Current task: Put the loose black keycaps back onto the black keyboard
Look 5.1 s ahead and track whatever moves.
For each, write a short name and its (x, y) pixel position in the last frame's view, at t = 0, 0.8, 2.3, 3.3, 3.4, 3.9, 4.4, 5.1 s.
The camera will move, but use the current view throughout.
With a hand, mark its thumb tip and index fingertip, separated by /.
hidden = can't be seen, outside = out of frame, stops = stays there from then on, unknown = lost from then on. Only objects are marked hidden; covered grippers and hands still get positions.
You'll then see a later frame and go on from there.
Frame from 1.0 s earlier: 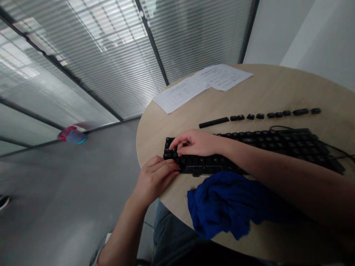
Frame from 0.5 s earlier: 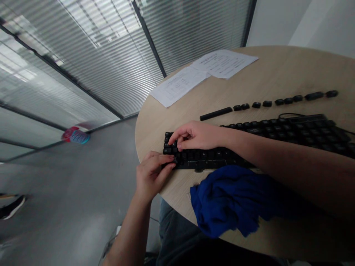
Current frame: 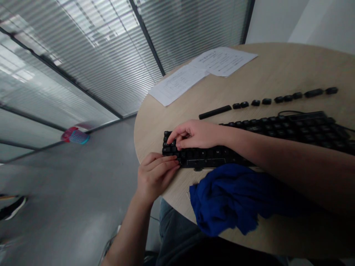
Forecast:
long black spacebar keycap: (215, 112) (215, 112) (215, 112) (215, 112) (215, 112) (215, 112) (211, 106) (249, 127)
left hand: (178, 166)/(179, 166) (177, 165)/(182, 162) (178, 166)/(174, 160) (170, 169)/(171, 162) (171, 171)/(172, 161) (179, 172)/(183, 165) (178, 174)/(181, 161) (240, 219)/(247, 197)
right hand: (179, 148)/(167, 146) (179, 148)/(167, 146) (183, 166)/(178, 164) (188, 170)/(181, 162) (195, 162)/(187, 152) (228, 102)/(224, 101) (217, 110)/(213, 106) (246, 135)/(241, 127)

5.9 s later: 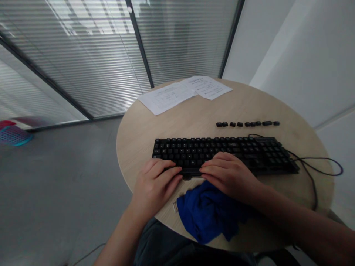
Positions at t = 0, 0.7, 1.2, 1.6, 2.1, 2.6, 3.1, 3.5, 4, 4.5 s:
small black keycap: (220, 124) (220, 124) (220, 124) (220, 124) (220, 124) (220, 124) (220, 124) (220, 124) (218, 120) (223, 165)
left hand: (178, 174)/(180, 169) (179, 174)/(182, 168) (177, 174)/(182, 169) (178, 175)/(182, 171) (179, 178)/(181, 170) (177, 175)/(178, 171) (179, 178)/(180, 167) (179, 177)/(182, 170) (179, 177)/(182, 169) (177, 173)/(178, 160)
right hand: (204, 174)/(201, 173) (201, 174)/(199, 173) (208, 172)/(203, 170) (211, 172)/(209, 174) (212, 171)/(207, 169) (217, 170)/(216, 173) (219, 163)/(216, 164) (229, 125)/(225, 125) (220, 123)/(218, 122) (223, 168)/(222, 166)

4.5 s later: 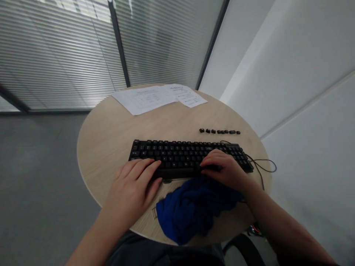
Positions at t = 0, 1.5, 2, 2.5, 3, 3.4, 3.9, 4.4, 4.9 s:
small black keycap: (202, 130) (202, 130) (202, 130) (202, 130) (202, 130) (200, 131) (210, 167) (206, 169) (204, 170)
right hand: (202, 171)/(201, 169) (200, 174)/(199, 173) (201, 173)/(199, 173) (200, 174)/(198, 174) (209, 131)/(206, 130) (202, 131)/(200, 130) (211, 168)/(210, 166) (207, 172)/(206, 173) (208, 171)/(206, 172)

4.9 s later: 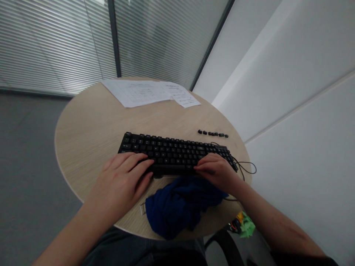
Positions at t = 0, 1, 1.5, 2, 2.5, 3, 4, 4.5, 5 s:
small black keycap: (200, 132) (201, 130) (206, 167) (203, 167) (201, 168) (200, 161) stops
small black keycap: (205, 133) (205, 133) (205, 133) (205, 133) (205, 133) (205, 133) (211, 163) (207, 160) (206, 161)
left hand: (150, 173)/(152, 162) (149, 173)/(152, 162) (149, 173)/(152, 162) (150, 173)/(152, 162) (150, 173)/(152, 162) (148, 172)/(152, 163) (150, 165)/(150, 153) (148, 162)/(149, 149) (149, 163)/(149, 149)
right hand: (199, 168)/(197, 170) (202, 133)/(201, 131) (207, 169)/(204, 166) (204, 170)/(200, 170) (205, 174)/(200, 170) (209, 132)/(208, 131) (212, 165)/(210, 162) (208, 163)/(206, 161) (208, 163)/(206, 162)

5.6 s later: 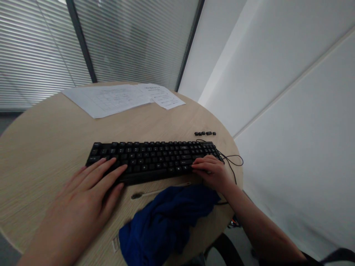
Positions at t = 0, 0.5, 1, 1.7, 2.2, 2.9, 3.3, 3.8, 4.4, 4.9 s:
small black keycap: (196, 134) (196, 134) (196, 134) (196, 134) (196, 130) (200, 165) stops
right hand: (194, 170)/(191, 169) (194, 170)/(192, 170) (192, 170)/(192, 171) (203, 133)/(200, 132) (198, 132)/(196, 130) (202, 166)/(198, 165) (202, 168)/(198, 167) (201, 168)/(198, 169) (200, 171)/(197, 170) (207, 132)/(204, 128)

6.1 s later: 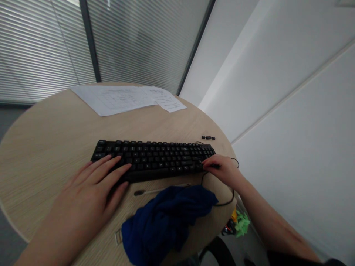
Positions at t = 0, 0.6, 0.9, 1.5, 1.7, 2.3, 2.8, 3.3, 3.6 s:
small black keycap: (204, 137) (204, 137) (204, 137) (204, 137) (202, 137) (206, 159) (207, 165) stops
right hand: (205, 167)/(203, 167) (204, 168)/(201, 168) (205, 169)/(204, 173) (207, 137)/(205, 135) (205, 138)/(203, 136) (209, 160)/(208, 157) (208, 166)/(206, 163) (209, 166)/(203, 161) (208, 167)/(198, 156)

